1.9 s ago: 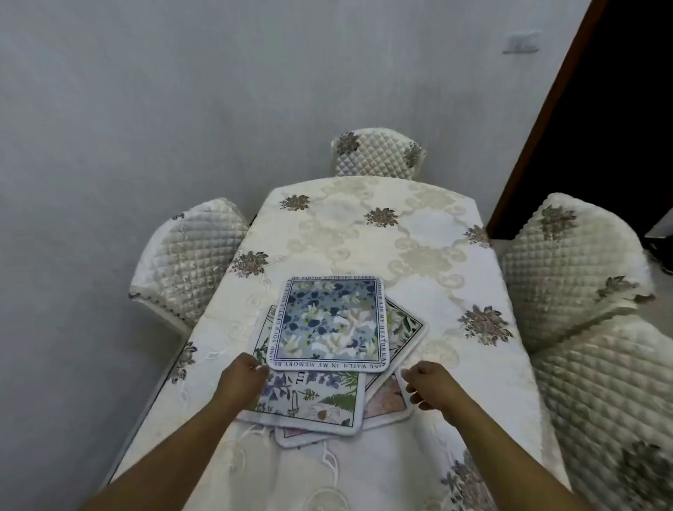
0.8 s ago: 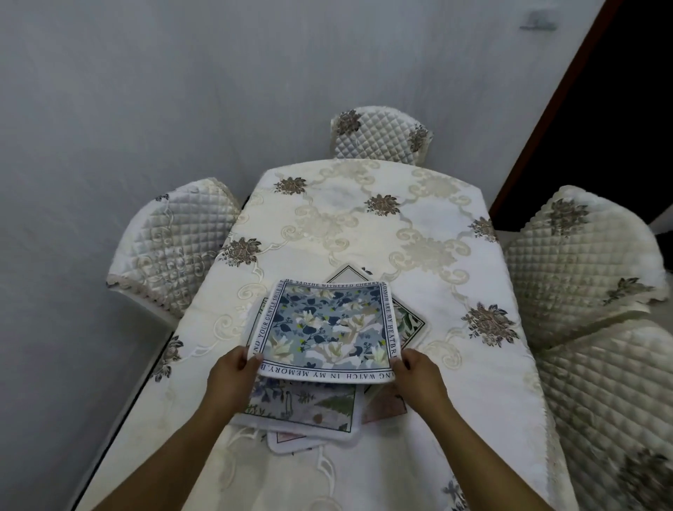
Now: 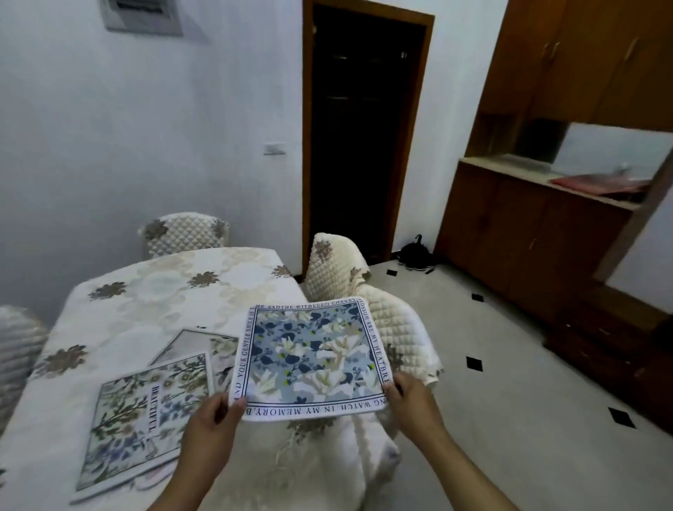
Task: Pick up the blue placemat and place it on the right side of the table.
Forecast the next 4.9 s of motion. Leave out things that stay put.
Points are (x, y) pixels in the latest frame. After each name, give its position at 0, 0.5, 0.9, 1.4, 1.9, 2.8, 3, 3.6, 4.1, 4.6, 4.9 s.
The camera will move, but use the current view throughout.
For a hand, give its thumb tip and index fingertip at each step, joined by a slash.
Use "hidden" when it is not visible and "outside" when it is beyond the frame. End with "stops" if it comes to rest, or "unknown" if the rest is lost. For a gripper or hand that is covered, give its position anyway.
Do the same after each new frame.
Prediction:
blue floral placemat: (311, 356) (479, 337) (460, 281) (434, 240) (380, 218) (284, 237) (275, 251) (260, 288) (258, 293) (251, 296) (251, 296)
left hand: (247, 398)/(237, 423) (436, 375)/(438, 388) (430, 307)/(434, 309) (417, 255)/(421, 254) (390, 228)/(394, 230) (321, 233)/(329, 235) (315, 243)/(318, 243) (295, 282)/(302, 278) (294, 285)/(298, 292) (307, 260)/(308, 266) (335, 240)/(336, 246)
right hand: (387, 384)/(386, 396) (556, 367)/(561, 382) (517, 304)/(523, 314) (475, 252)/(483, 255) (413, 215)/(416, 219) (301, 217)/(307, 212) (288, 225)/(294, 220) (276, 257)/(281, 253) (276, 257)/(275, 254) (289, 236)/(281, 239) (303, 226)/(295, 228)

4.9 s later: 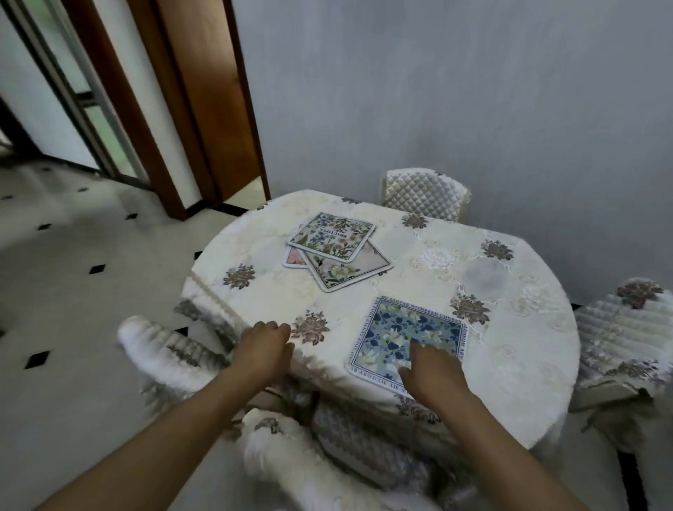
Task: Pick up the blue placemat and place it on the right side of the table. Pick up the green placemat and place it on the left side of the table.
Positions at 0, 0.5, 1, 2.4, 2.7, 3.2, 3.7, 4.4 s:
left hand: (290, 341)/(283, 338) (95, 410)/(91, 399) outside (74, 206)/(80, 204) (131, 182)/(135, 180) (215, 161)/(222, 162) (280, 173)/(288, 174) (337, 211)/(348, 213)
right hand: (400, 362)/(410, 355) (213, 390)/(221, 381) outside/(7, 363) (103, 211)/(118, 210) (154, 189)/(164, 189) (225, 171)/(234, 175) (266, 195)/(271, 202) (312, 233)/(318, 242)

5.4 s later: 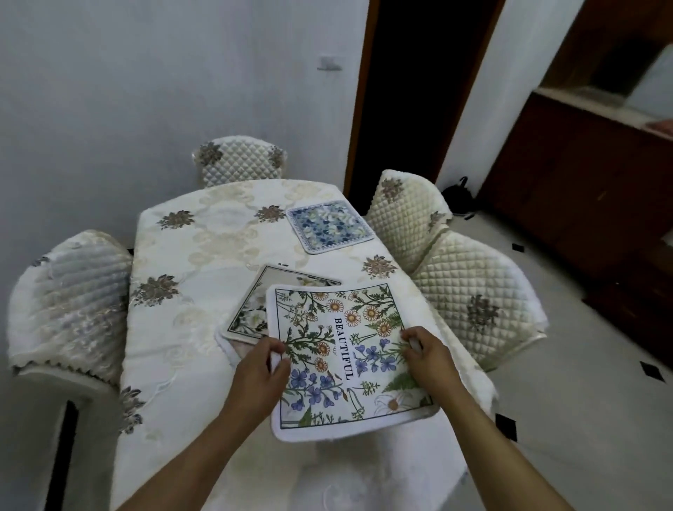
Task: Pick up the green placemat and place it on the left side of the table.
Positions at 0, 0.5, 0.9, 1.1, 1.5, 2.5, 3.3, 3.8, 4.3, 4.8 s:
green wildflower placemat: (345, 353) (535, 374) (556, 317) (565, 286) (561, 242) (459, 155) (369, 133) (321, 125) (274, 137) (251, 164)
left hand: (287, 359)/(287, 354) (498, 375)/(499, 370) (525, 311)/(526, 306) (536, 277)/(536, 272) (547, 237)/(547, 233) (453, 153)/(451, 149) (373, 133)/(371, 131) (332, 127)/(330, 126) (285, 142)/(284, 141) (260, 169)/(259, 168)
right hand: (406, 350)/(402, 342) (602, 374)/(599, 367) (620, 319)/(614, 314) (624, 287)/(620, 280) (597, 234)/(595, 230) (471, 145)/(470, 142) (365, 123)/(363, 121) (309, 117)/(308, 114) (264, 129)/(264, 127) (245, 157)/(244, 154)

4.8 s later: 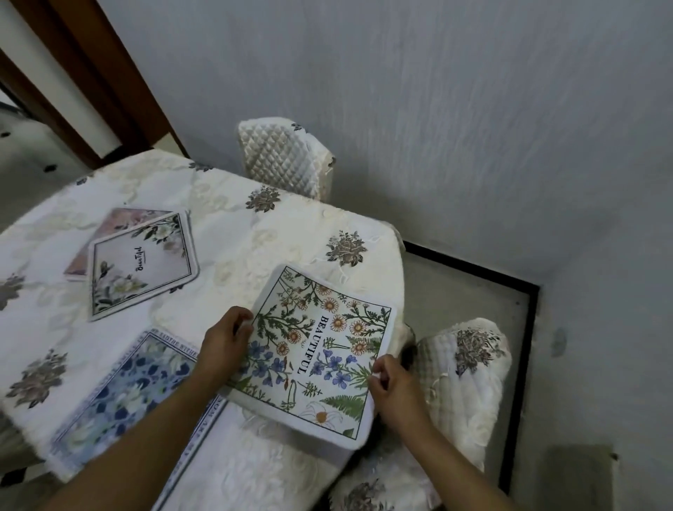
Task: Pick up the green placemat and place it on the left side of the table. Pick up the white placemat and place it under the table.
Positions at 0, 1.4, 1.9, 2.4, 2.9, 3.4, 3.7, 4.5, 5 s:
left hand: (249, 322)/(252, 322) (260, 338)/(265, 329) (221, 377)/(211, 366) outside unknown
right hand: (370, 379)/(373, 377) (363, 386)/(363, 373) (310, 368)/(316, 354) outside unknown

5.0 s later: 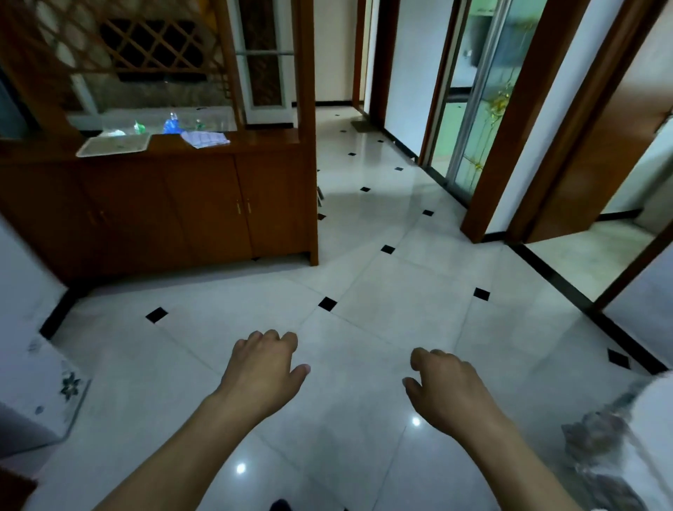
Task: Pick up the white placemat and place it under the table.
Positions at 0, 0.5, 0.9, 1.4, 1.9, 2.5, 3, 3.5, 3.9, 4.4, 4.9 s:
left hand: (311, 358)/(295, 342) (435, 252)/(429, 246) (571, 263)/(567, 258) outside outside outside outside outside outside outside outside
right hand: (405, 371)/(416, 366) (501, 293)/(512, 297) (635, 317)/(642, 325) outside outside outside outside outside outside outside outside

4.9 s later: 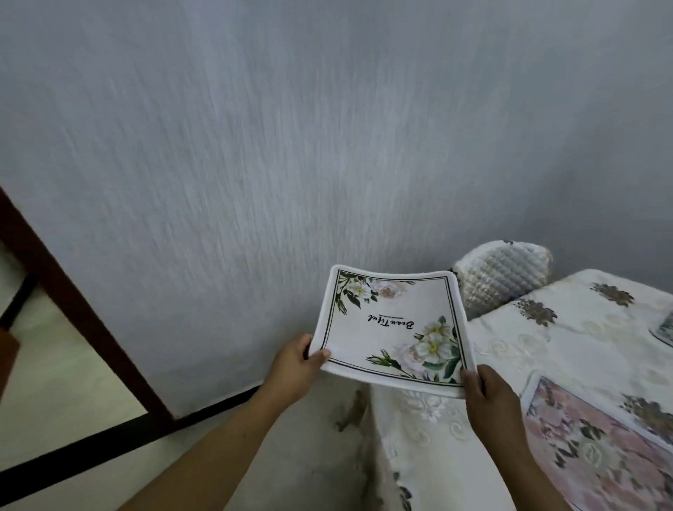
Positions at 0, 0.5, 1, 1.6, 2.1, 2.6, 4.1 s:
white placemat with corner flowers: (393, 327) (410, 258) (472, 259) (559, 252) (586, 263) (586, 284) (577, 294)
left hand: (328, 351)/(327, 348) (358, 257)/(359, 258) (425, 241)/(428, 241) (521, 232)/(523, 230) (573, 250)/(567, 242) (578, 268)/(573, 261) (565, 285)/(560, 286)
right hand: (468, 372)/(478, 397) (454, 289)/(453, 304) (488, 301)/(478, 310) (552, 290)/(540, 297) (542, 292)/(525, 292) (535, 302)/(521, 299) (514, 303)/(511, 301)

